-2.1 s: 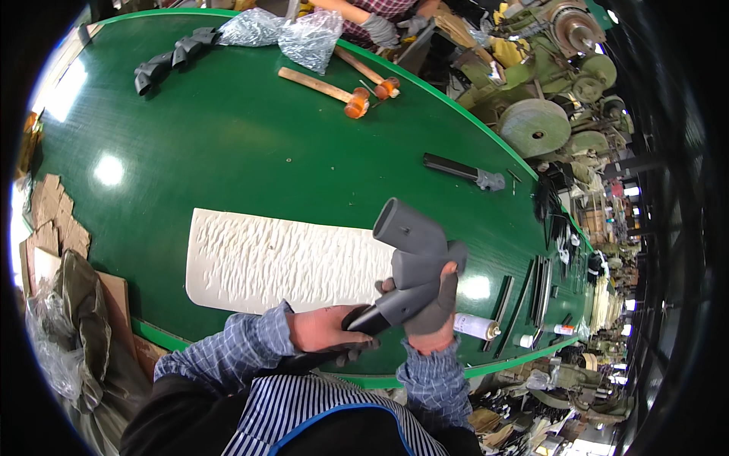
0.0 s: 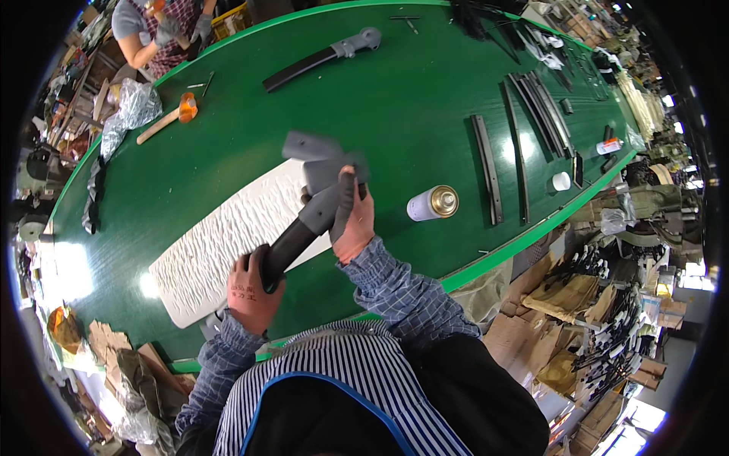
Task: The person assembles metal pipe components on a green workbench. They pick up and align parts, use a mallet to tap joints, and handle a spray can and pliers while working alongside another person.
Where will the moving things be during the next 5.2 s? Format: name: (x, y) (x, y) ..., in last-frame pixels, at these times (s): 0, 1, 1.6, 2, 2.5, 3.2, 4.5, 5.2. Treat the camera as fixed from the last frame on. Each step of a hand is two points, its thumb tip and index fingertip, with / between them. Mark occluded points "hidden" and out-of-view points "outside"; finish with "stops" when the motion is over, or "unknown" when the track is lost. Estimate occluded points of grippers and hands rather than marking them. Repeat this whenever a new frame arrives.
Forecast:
black metal pipe with gray end cap: (271, 264) (166, 282) (131, 306) (128, 308) (113, 299) (116, 303) (138, 314) (159, 254)
gray Y-shaped plastic connector: (328, 179) (249, 211) (191, 247) (183, 253) (191, 224) (191, 224) (245, 323) (114, 203)
orange mallet with wooden handle: (170, 119) (170, 119) (170, 119) (192, 134) (218, 193) (172, 179) (298, 223) (298, 223)
left hand: (278, 282)/(264, 252) (164, 267)/(166, 267) (130, 298)/(132, 296) (125, 302)/(128, 300) (110, 289)/(112, 286) (140, 285)/(127, 264) (129, 306)/(133, 306) (144, 254)/(158, 239)
right hand: (350, 168)/(331, 167) (284, 199)/(274, 201) (170, 143)/(183, 125) (182, 137)/(195, 129) (237, 220)/(238, 196) (224, 246)/(227, 199) (289, 315)/(291, 274) (202, 210)/(199, 212)

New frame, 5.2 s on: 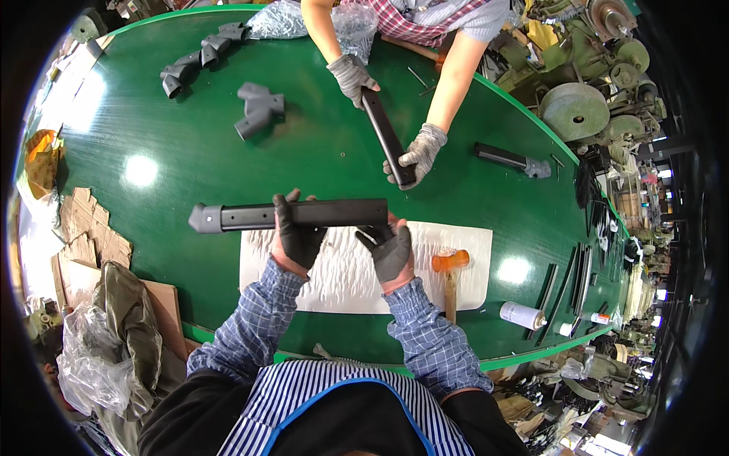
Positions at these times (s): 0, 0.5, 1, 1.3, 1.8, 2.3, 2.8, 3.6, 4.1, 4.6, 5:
black metal pipe with gray end cap: (294, 214) (305, 246) (304, 247) (326, 246) (433, 365) (428, 352) (408, 353) (337, 271) (333, 227) (385, 278) (394, 269)
left hand: (272, 199)/(297, 193) (301, 227)/(316, 232) (301, 228)/(316, 232) (311, 231)/(330, 233) (435, 393)/(429, 370) (475, 379)/(456, 368) (457, 371)/(434, 359) (396, 272)/(381, 284) (377, 217)/(362, 205) (431, 319)/(434, 309) (475, 385)/(478, 374)
right hand: (399, 220)/(381, 212) (391, 209)/(394, 183) (388, 218)/(385, 193) (431, 242)/(413, 232) (504, 368)/(507, 363) (438, 357)/(436, 356) (467, 333)/(467, 331) (478, 311)/(482, 307) (489, 412)/(496, 407) (484, 421)/(485, 428) (477, 415)/(478, 411)

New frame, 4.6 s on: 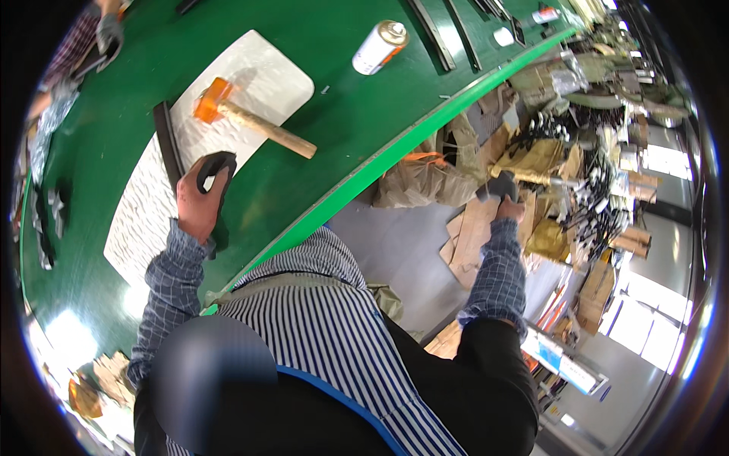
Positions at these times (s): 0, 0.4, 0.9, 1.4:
gray Y-shaped plastic connector: (501, 187) (475, 173) (489, 169) (486, 177)
left hand: (226, 168)/(226, 155) (404, 172)/(401, 155) (461, 166)/(451, 157) (428, 167)/(419, 157)
right hand: (507, 194)/(518, 200) (487, 195)/(484, 190) (496, 193)/(503, 189) (490, 193)/(484, 190)

